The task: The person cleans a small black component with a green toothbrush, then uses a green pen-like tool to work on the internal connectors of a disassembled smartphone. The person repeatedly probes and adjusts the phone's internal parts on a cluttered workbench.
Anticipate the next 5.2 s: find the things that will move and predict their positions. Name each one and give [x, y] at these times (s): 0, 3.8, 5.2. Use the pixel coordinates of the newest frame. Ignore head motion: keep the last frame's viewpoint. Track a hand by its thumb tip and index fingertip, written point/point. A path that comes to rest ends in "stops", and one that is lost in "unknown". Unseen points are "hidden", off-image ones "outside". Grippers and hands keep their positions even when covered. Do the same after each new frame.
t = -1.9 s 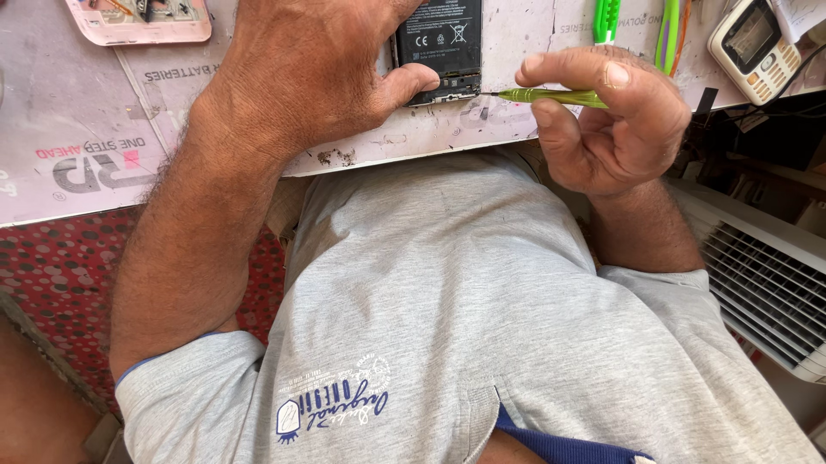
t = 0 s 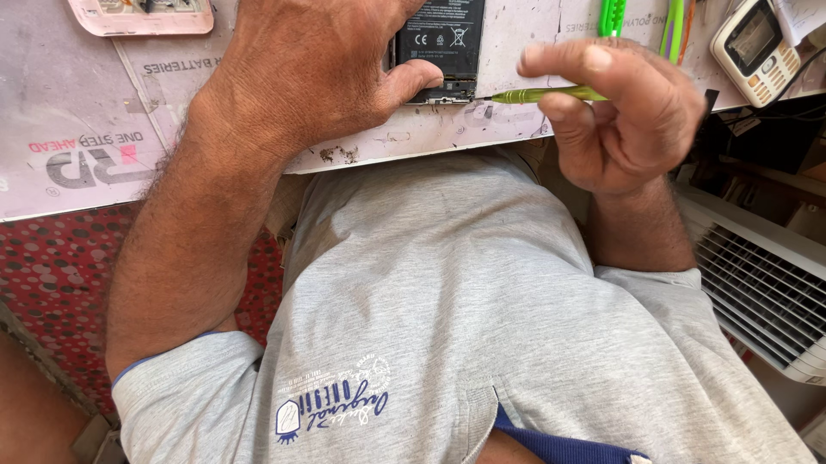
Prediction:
green pen-like screwdriver: [552, 95] [532, 120] hidden
left hand: [427, 88]/[411, 16] [428, 83]/[384, 20] [432, 156]/[392, 92]
right hand: [552, 115]/[587, 62] [518, 138]/[558, 103] unknown

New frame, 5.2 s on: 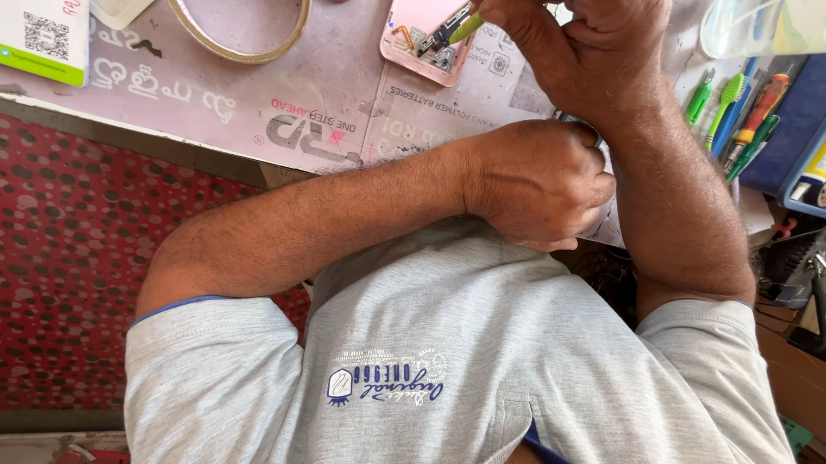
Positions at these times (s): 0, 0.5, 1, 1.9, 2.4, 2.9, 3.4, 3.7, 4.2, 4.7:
green pen-like screwdriver: hidden hidden [643, 57] [699, 120] [712, 127] stops
left hand: [563, 251]/[559, 202] [568, 244]/[561, 201] [620, 167]/[606, 157] [619, 118]/[624, 110] [634, 114]/[637, 112] [636, 123]/[635, 116] [640, 123]/[637, 116] [627, 121]/[632, 116] [623, 118]/[628, 114] [615, 116]/[622, 112]

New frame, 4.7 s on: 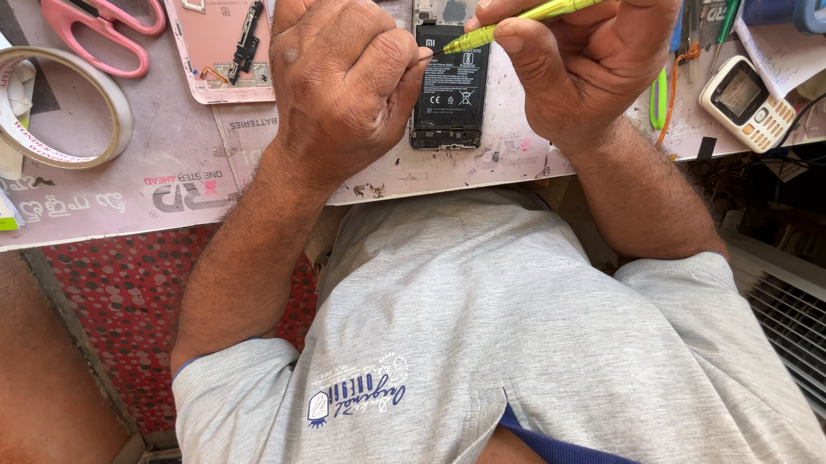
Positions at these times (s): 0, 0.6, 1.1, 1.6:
green pen-like screwdriver: [519, 19] [502, 21] [546, 68] [587, 112]
left hand: [416, 58]/[406, 56] [417, 58]/[409, 54] [440, 113]/outside [429, 86]/[414, 44]

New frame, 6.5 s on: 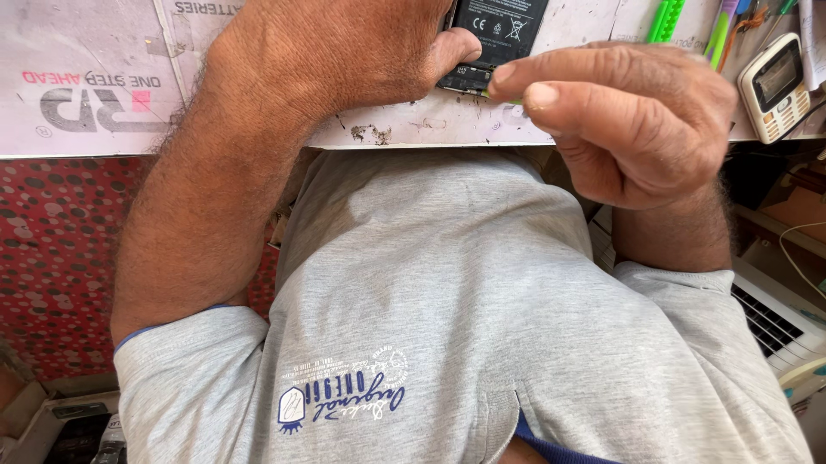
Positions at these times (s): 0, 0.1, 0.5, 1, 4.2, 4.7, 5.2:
green pen-like screwdriver: [519, 99] hidden hidden hidden [601, 61] [608, 76] [634, 68]
right hand: [549, 106]/[540, 87] [548, 100]/[531, 80] [547, 85]/[554, 49] [544, 98]/[553, 70] [596, 78]/[642, 28] [611, 90]/[659, 41] [635, 85]/[695, 38]

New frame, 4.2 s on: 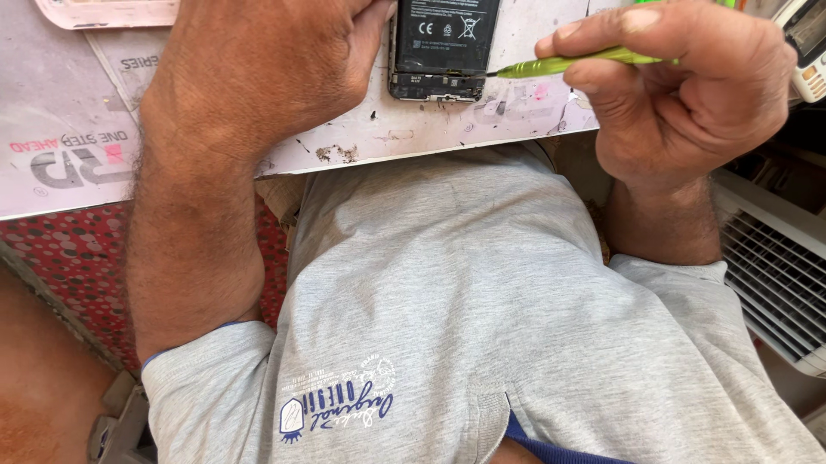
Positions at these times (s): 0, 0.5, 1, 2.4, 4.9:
green pen-like screwdriver: [581, 61] [590, 78] [624, 62] [507, 109] outside
right hand: [578, 80]/[627, 17] [597, 93]/[650, 32] [627, 82]/[698, 20] [499, 134]/[548, 86] outside

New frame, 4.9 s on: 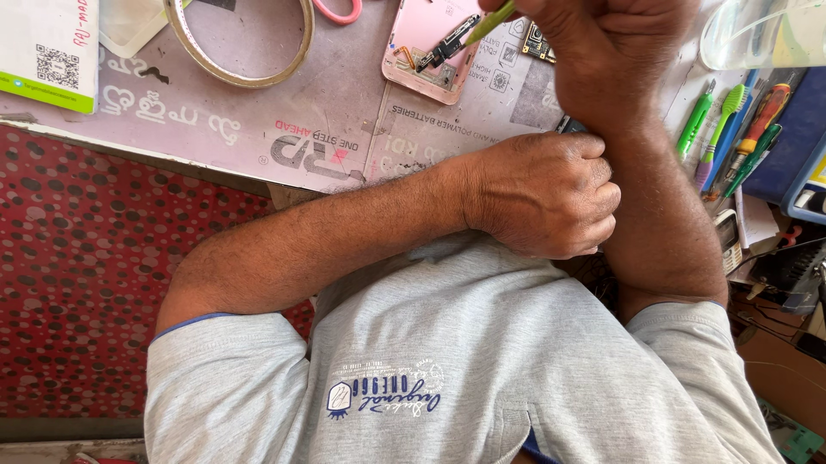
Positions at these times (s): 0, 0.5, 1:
green pen-like screwdriver: [496, 18] [706, 47] [789, 135]
left hand: [600, 245]/[574, 213] [624, 189]/[608, 187] [659, 152]/[661, 124]
right hand: outside [766, 58]/[798, 17] outside

